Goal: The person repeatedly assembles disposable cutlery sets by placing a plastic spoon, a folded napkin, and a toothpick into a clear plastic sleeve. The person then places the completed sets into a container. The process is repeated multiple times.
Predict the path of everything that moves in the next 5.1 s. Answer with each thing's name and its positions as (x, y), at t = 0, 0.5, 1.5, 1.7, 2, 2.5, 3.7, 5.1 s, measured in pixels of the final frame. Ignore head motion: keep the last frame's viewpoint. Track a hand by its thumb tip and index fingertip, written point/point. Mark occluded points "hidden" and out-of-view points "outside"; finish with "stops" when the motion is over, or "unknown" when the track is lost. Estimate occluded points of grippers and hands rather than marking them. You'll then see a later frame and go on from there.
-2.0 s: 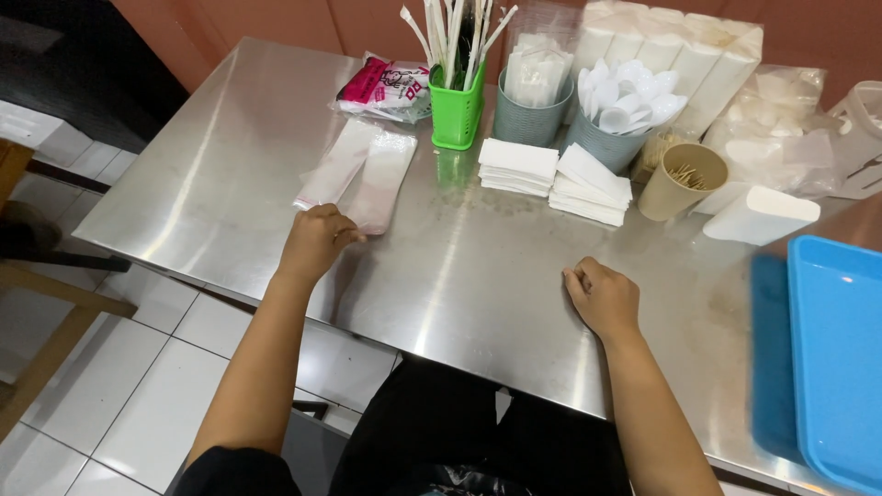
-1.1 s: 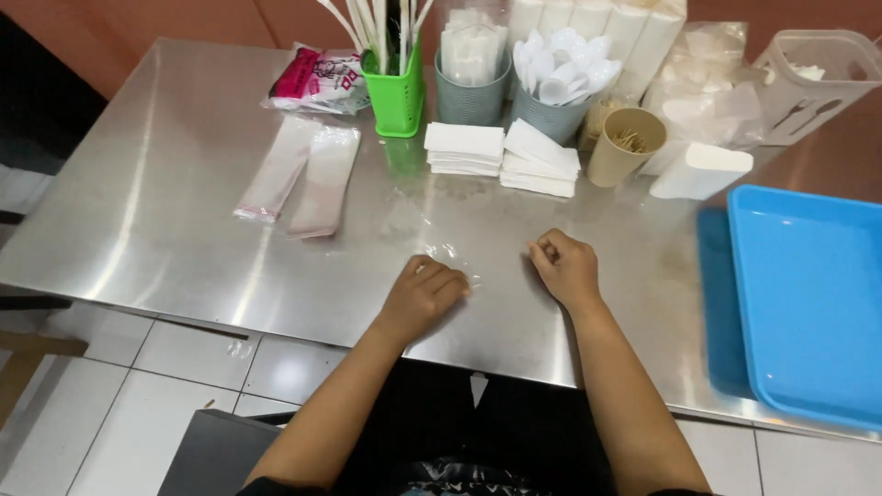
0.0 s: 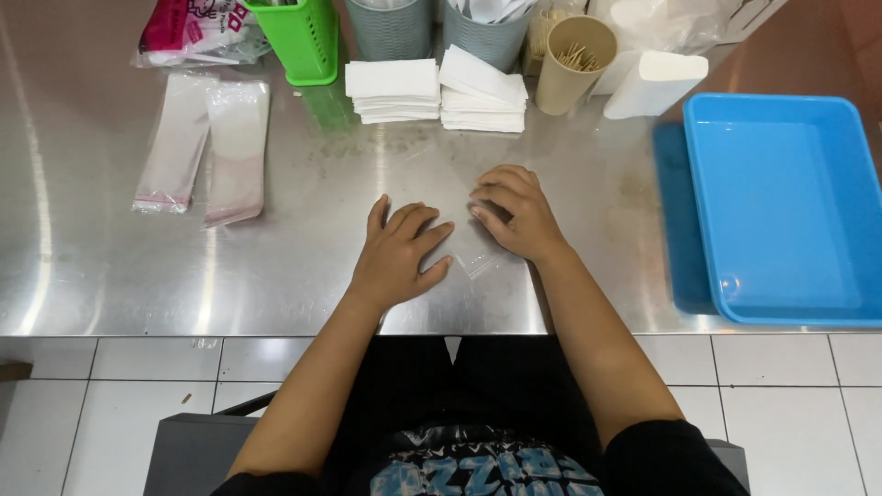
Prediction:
white plastic spoon: hidden hidden hidden hidden hidden outside (509, 288) (479, 264)
left hand: (449, 259)/(450, 230) (449, 260)/(445, 207) (446, 267)/(451, 201) (447, 270)/(452, 205) (445, 272)/(448, 207) (448, 270)/(449, 203) (458, 258)/(447, 202) (458, 262)/(440, 200)
right hand: (472, 208)/(471, 200) (467, 216)/(470, 211) (492, 137)/(495, 137) (480, 62)/(484, 60) (455, 12)/(470, 8) outside (515, 304)/(505, 288) (478, 280)/(478, 267)

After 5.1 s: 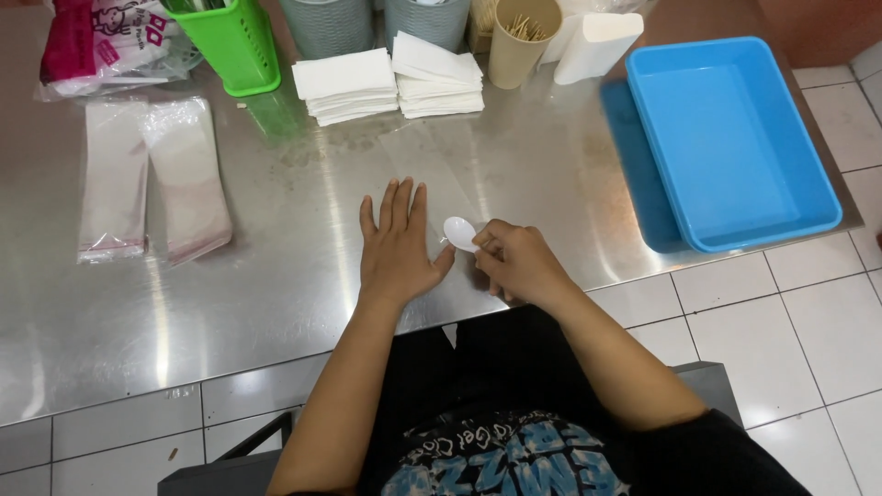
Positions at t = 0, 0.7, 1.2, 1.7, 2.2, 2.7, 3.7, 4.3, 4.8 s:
clear plastic sleeve: (441, 187) (426, 203) (454, 228) (455, 216) (460, 226) (461, 239) (443, 232) (440, 206) (445, 171)
white plastic spoon: (477, 245) (506, 217) (499, 167) (455, 178) (458, 191) (455, 194) (435, 217) (439, 209) (444, 166)
left hand: (454, 247)/(423, 189) (455, 245)/(423, 208) (492, 305)/(467, 267) (506, 348)/(474, 288) (502, 352)/(476, 293) (453, 246)/(442, 203) (415, 159)/(426, 171) (414, 156)/(426, 162) (425, 202)/(454, 207)
right hand: (479, 260)/(475, 248) (561, 223)/(560, 209) (538, 142)/(542, 126) (488, 136)/(481, 122) (470, 127)/(457, 129) (460, 128)/(446, 130) (422, 159)/(418, 153) (437, 160)/(433, 138) (443, 98)/(458, 83)

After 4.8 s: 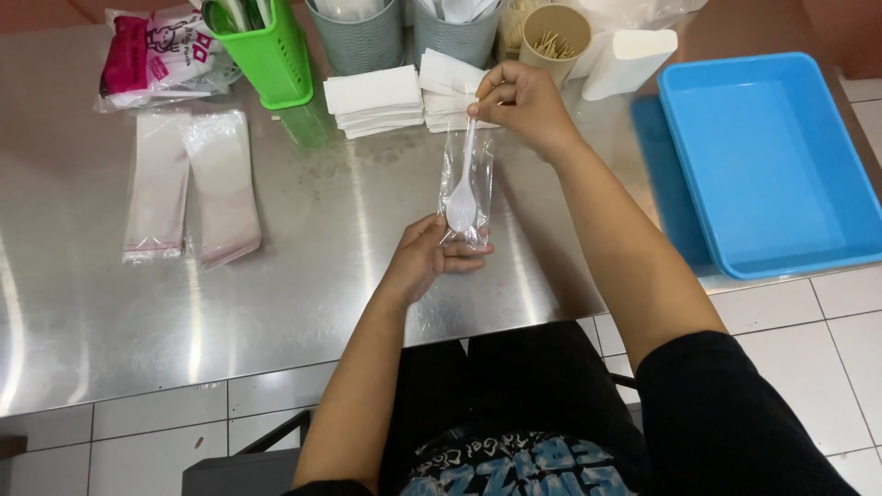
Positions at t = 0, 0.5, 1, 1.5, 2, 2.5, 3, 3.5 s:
clear plastic sleeve: (467, 185) (469, 181) (472, 185) (470, 237) stops
white plastic spoon: (466, 179) (467, 187) (466, 196) (463, 243) stops
left hand: (446, 214)/(475, 220) (443, 214)/(472, 216) (450, 219)/(476, 213) (475, 270)/(474, 240) (475, 266)/(473, 238) (434, 234)/(438, 207) (438, 238)/(444, 215) (439, 237)/(445, 215)
right hand: (468, 112)/(483, 98) (470, 120)/(484, 109) (473, 126)/(479, 124) (451, 182)/(450, 181) (516, 158)/(514, 158) (581, 29)/(576, 19) (565, 29)/(566, 39) (563, 34)/(557, 31)

